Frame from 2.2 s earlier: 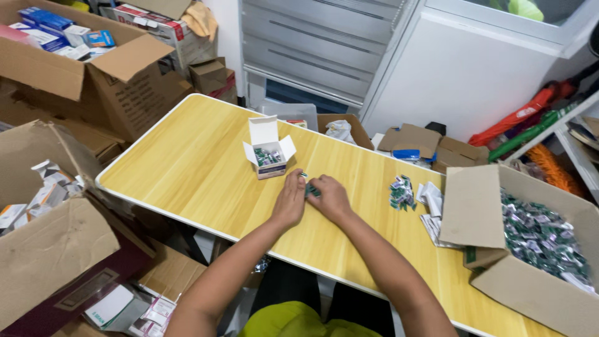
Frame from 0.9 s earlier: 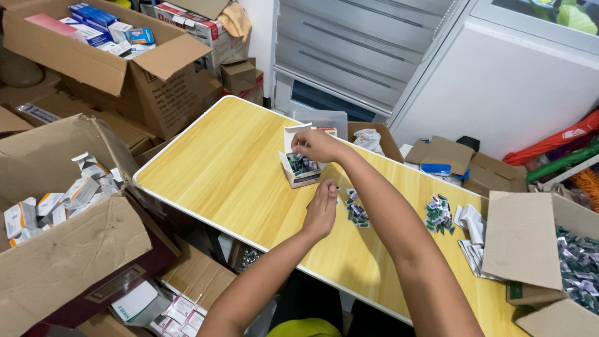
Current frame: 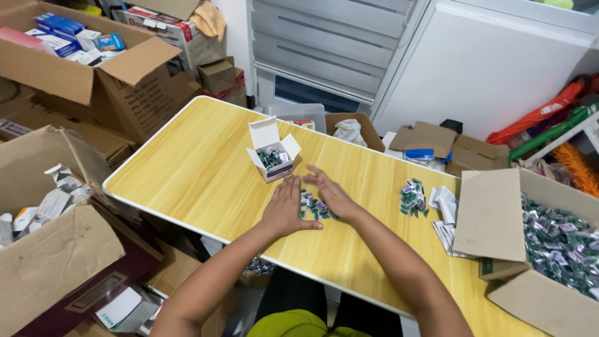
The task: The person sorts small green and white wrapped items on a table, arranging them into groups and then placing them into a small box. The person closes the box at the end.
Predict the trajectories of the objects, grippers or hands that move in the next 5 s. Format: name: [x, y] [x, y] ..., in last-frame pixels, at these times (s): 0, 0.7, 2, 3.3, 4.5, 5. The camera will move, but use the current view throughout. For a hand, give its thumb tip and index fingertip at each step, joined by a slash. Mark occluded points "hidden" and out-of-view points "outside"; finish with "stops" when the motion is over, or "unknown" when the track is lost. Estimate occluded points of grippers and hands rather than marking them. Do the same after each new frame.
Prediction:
handful of green and white packets: [315, 206] [335, 206] [275, 130] [278, 155] [321, 185] [321, 185]
pair of green and white packets: hidden hidden [315, 208] [315, 208] [327, 212] hidden
left hand: [322, 228]/[295, 176] [342, 218]/[340, 212] [284, 125]/[279, 127] [267, 164]/[265, 149] [329, 217]/[328, 216] [292, 158]/[289, 160]
right hand: [321, 178]/[309, 172] [354, 178]/[341, 176] [348, 183]/[340, 184] [344, 185]/[338, 188] [365, 173]/[349, 179] [364, 174]/[348, 181]

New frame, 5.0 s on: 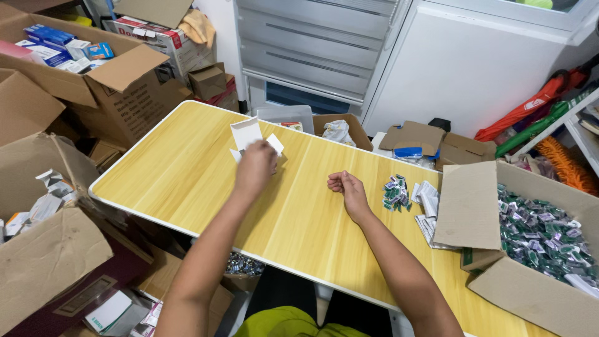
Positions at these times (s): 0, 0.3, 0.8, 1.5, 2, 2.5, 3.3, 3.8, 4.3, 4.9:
small white and blue box: [261, 157] [263, 160] [298, 187] [298, 186] [299, 186] [299, 185] [295, 187] stops
left hand: [273, 157]/[271, 159] [265, 164]/[258, 161] [296, 198]/[292, 194] [306, 200]/[302, 184] [302, 194]/[299, 171] [306, 207]/[300, 179] [293, 198]/[284, 173] [291, 202]/[285, 183] [294, 210]/[290, 185] [302, 217]/[273, 175]
right hand: [345, 172]/[331, 179] [344, 171]/[331, 179] [330, 181]/[325, 178] [327, 183]/[323, 185] [327, 184]/[324, 186] [324, 185]/[322, 186] [317, 194]/[311, 181] [303, 206]/[300, 187] [301, 204]/[299, 190] [302, 157]/[300, 150]

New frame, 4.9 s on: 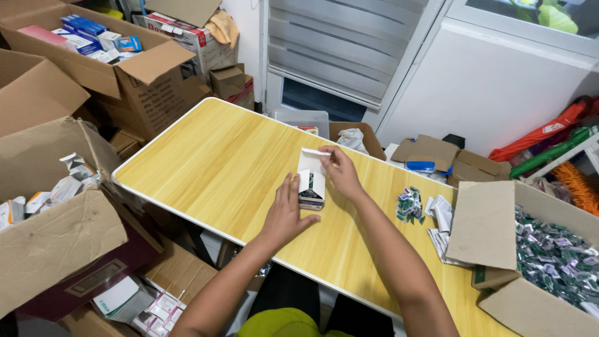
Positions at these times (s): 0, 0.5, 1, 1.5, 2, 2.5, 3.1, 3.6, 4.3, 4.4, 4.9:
small white and blue box: [312, 188] [310, 188] [312, 191] [310, 191] [306, 192] [305, 190] [304, 192] [305, 191] [224, 144] [223, 150] [223, 150]
left hand: [319, 219]/[294, 175] [317, 207]/[290, 167] [319, 216]/[302, 178] [319, 217]/[301, 181] [305, 204]/[300, 193] [304, 204]/[296, 195] [301, 204]/[293, 190] [298, 200]/[296, 193] [236, 150]/[227, 140] [261, 156]/[257, 140] [515, 265]/[523, 251]
right hand: [323, 160]/[321, 152] [338, 164]/[336, 158] [332, 167]/[330, 159] [326, 171]/[323, 164] [315, 188]/[314, 180] [312, 202]/[311, 189] [312, 205]/[310, 197] [311, 213]/[306, 201] [328, 211]/[327, 197] [337, 208]/[336, 196] [515, 261]/[520, 224]

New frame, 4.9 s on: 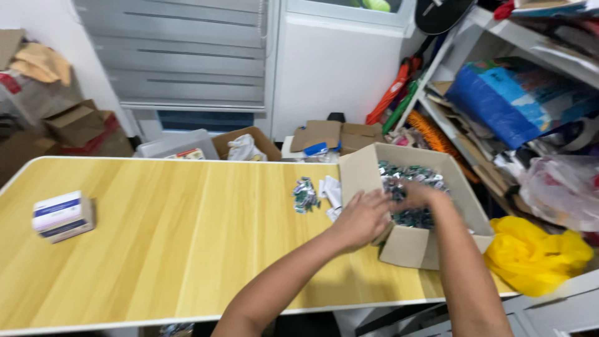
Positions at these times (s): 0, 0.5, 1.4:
handful of green and white packets: hidden [398, 196] [283, 198]
left hand: [385, 221]/[388, 207] [348, 206]/[348, 196] [273, 187]/[276, 182]
right hand: [392, 213]/[387, 180] [399, 208]/[391, 195] [285, 214]/[276, 190]

